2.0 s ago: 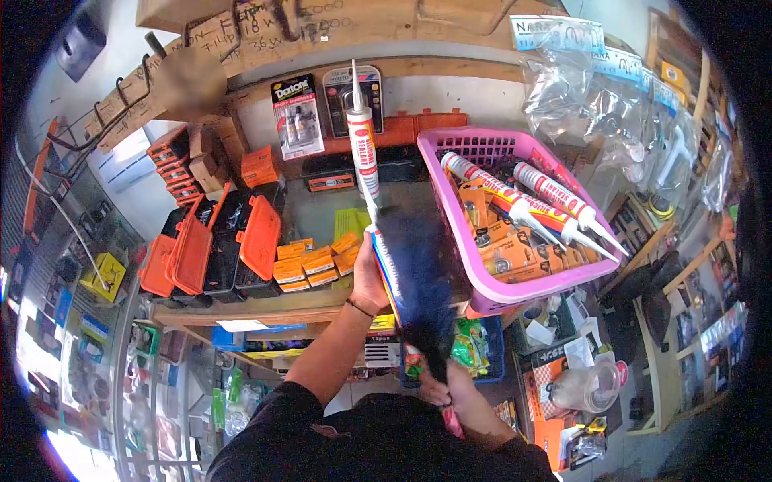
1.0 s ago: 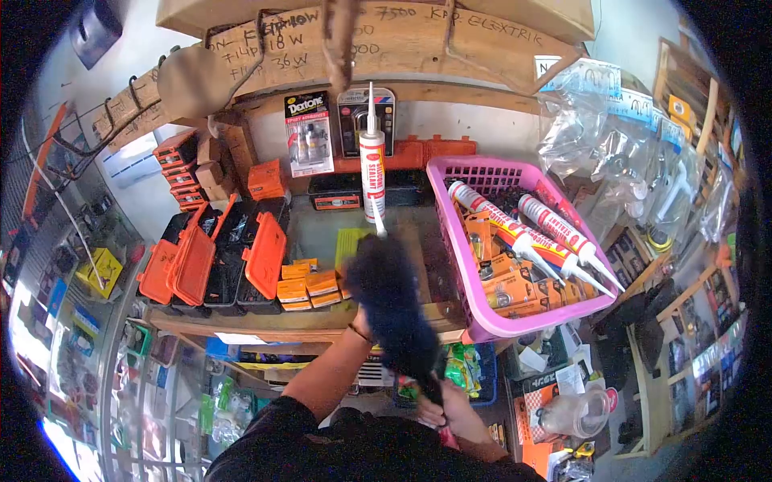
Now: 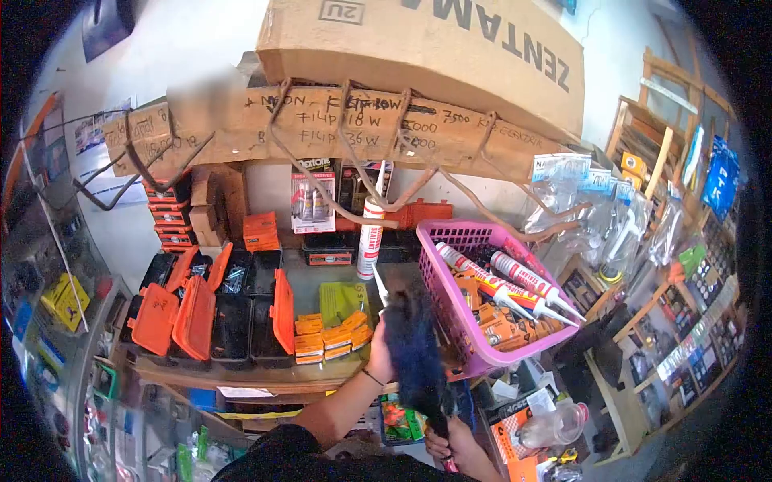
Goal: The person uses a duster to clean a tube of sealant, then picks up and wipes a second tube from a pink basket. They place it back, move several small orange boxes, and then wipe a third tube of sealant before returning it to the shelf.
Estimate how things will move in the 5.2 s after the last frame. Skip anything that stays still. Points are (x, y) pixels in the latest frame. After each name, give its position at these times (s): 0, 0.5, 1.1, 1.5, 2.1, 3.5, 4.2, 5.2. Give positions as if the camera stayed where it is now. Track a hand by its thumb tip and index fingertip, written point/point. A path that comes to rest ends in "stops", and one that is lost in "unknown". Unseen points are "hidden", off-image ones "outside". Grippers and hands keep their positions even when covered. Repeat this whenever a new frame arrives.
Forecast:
dark feather duster with pink handle: (417, 361) (438, 360) (421, 357) (412, 366) (422, 359) (430, 359) (406, 377) (440, 359)
white sealant tube with colored stripes: (393, 328) (396, 339) (393, 339) (392, 335) (393, 338) (396, 342) (402, 329) (401, 344)
right hand: (443, 411)/(438, 431) (456, 407)/(449, 423) (448, 405)/(443, 418) (450, 409)/(446, 424) (452, 400)/(445, 418) (453, 401)/(451, 422) (450, 408)/(446, 427) (454, 403)/(451, 421)

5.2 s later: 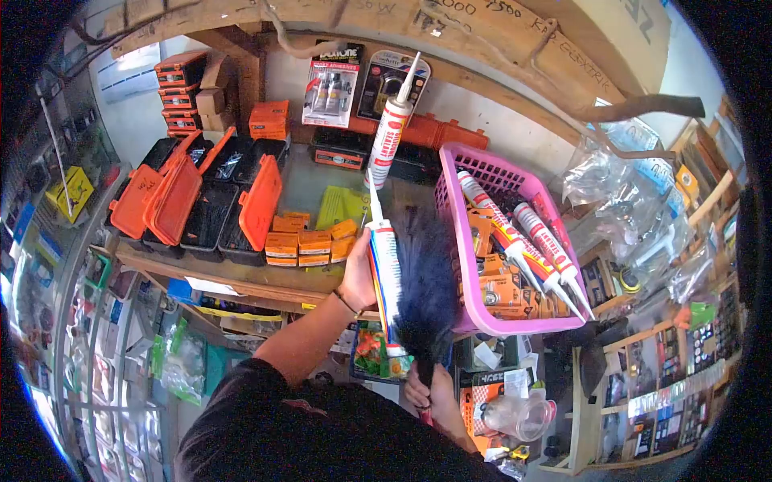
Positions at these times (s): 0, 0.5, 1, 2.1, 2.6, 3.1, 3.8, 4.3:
dark feather duster with pink handle: (425, 301) (416, 298) (407, 296) (406, 301) (423, 289) (393, 296) (425, 283) (424, 300)
left hand: (373, 232)/(394, 236) (369, 228)/(399, 229) (377, 235)/(395, 240) (374, 234)/(406, 233) (368, 231)/(400, 231) (361, 239)/(380, 229) (362, 235)/(391, 239) (374, 240)/(395, 244)
right hand: (425, 357)/(414, 377) (433, 354)/(419, 377) (433, 353)/(422, 375) (427, 356)/(422, 375) (442, 345)/(436, 369) (434, 344)/(430, 368) (429, 346)/(420, 365) (430, 360)/(420, 375)

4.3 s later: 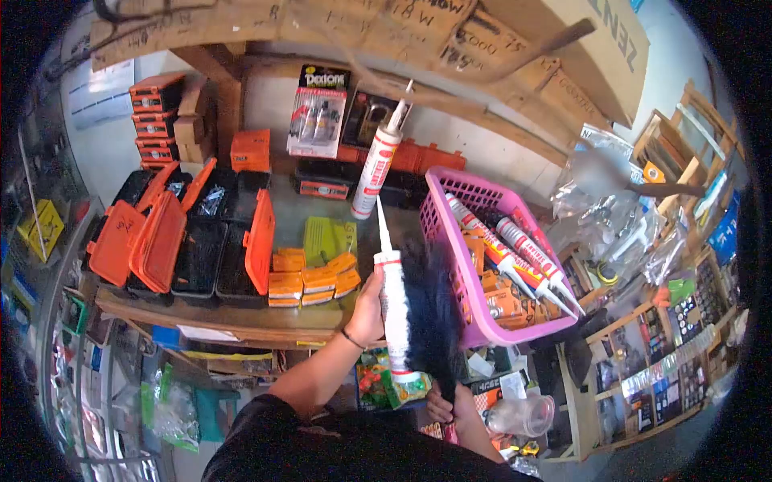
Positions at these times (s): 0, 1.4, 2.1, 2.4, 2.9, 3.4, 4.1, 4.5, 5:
dark feather duster with pink handle: (432, 323) (432, 325) (423, 321) (427, 323) (408, 325) (402, 337) (412, 335) (433, 328) (464, 347)
white sealant tube with colored stripes: (394, 304) (396, 303) (388, 305) (391, 305) (382, 303) (389, 296) (389, 317) (394, 324) (397, 375)
left hand: (378, 271)/(398, 273) (374, 267)/(404, 265) (380, 277)/(397, 270) (368, 264)/(398, 264) (368, 270)/(404, 269) (376, 273)/(401, 270) (378, 275)/(407, 270) (385, 275)/(410, 283) (397, 372)/(416, 355)
right hand: (446, 378)/(439, 394) (440, 373)/(429, 398) (445, 375)/(428, 397) (445, 373)/(436, 398) (444, 380)/(431, 402) (438, 386)/(433, 402) (443, 390)/(435, 403) (452, 393)/(450, 403) (516, 397)/(518, 388)

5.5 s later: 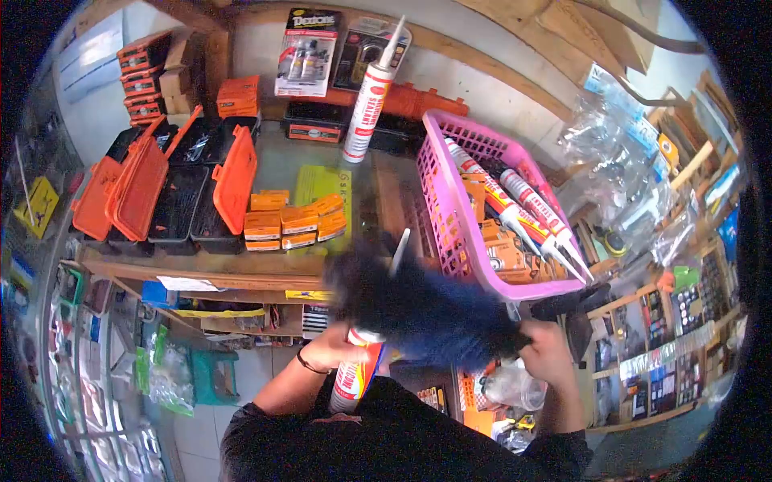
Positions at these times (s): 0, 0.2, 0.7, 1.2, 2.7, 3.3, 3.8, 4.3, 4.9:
dark feather duster with pink handle: (437, 318) (428, 326) (408, 312) (391, 320) (414, 200) (403, 215) (349, 343) (309, 314) (351, 220)
white sealant tube with colored stripes: (365, 343) (365, 353) (354, 347) (333, 351) (329, 385) (282, 360) (256, 338) (256, 382) (251, 401)
left hand: (364, 358)/(392, 327) (375, 349)/(396, 312) (349, 317)/(374, 300) (310, 314)/(357, 305) (312, 380)/(336, 353) (270, 355)/(300, 335) (239, 339)/(257, 299) (248, 395)/(245, 341) (252, 416)/(242, 366)
right hand: (518, 349)/(516, 334) (509, 347)/(512, 339) (479, 348)/(492, 345) (462, 358)/(466, 348) (403, 246)/(409, 221) (401, 283)/(413, 250) (393, 389)/(392, 374) (355, 336)/(350, 318) (317, 265)/(321, 256)

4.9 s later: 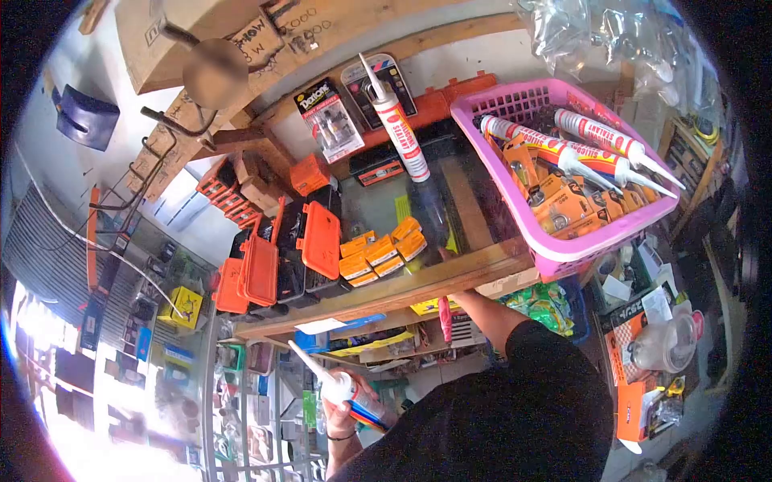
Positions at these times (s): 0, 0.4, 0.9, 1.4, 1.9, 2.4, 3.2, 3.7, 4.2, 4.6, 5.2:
dark feather duster with pink handle: (439, 231) (421, 233) (421, 233) hidden hidden hidden hidden hidden hidden hidden hidden
white sealant tube with colored stripes: (351, 396) (344, 399) (350, 354) (421, 201) (408, 137) (422, 139) (425, 129) stops
left hand: (347, 405)/(347, 372) (343, 407)/(341, 375) (350, 363)/(362, 328) (388, 177)/(403, 166) (393, 179)/(392, 174) (419, 142)/(406, 108) (432, 124)/(414, 99) (394, 114)/(372, 96) (397, 115)/(375, 102) (399, 123)/(371, 101) (358, 254)/(341, 255)
right hand: (423, 280)/(426, 271) (407, 269)/(409, 262) (455, 324)/(461, 305) (424, 241)/(440, 208) (410, 171)/(433, 149) (429, 166)/(447, 140) (434, 167)/(450, 142) (429, 162)/(446, 139) (428, 160)/(445, 132) (429, 164)/(445, 134) (439, 161)/(458, 146)

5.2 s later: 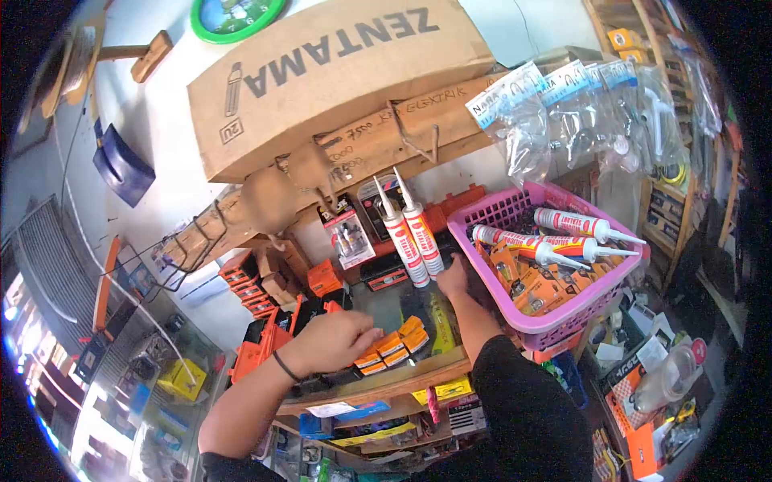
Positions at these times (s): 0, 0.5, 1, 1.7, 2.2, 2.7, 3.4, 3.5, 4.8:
left hand: (378, 336)/(363, 338) (387, 411)/(408, 402) (414, 391)/(428, 388) (439, 346)/(443, 322) (451, 334)/(443, 321) (451, 347)/(462, 334) (467, 322)/(471, 310) (481, 302)/(486, 293) (494, 249)/(501, 236)
right hand: (438, 268)/(454, 254) (437, 310)/(438, 308) (451, 364)/(451, 356) (461, 359)/(457, 353) (480, 380)/(474, 370) (574, 340)/(571, 327) (550, 277)/(549, 258) (549, 280)/(547, 261) (551, 282)/(546, 269)

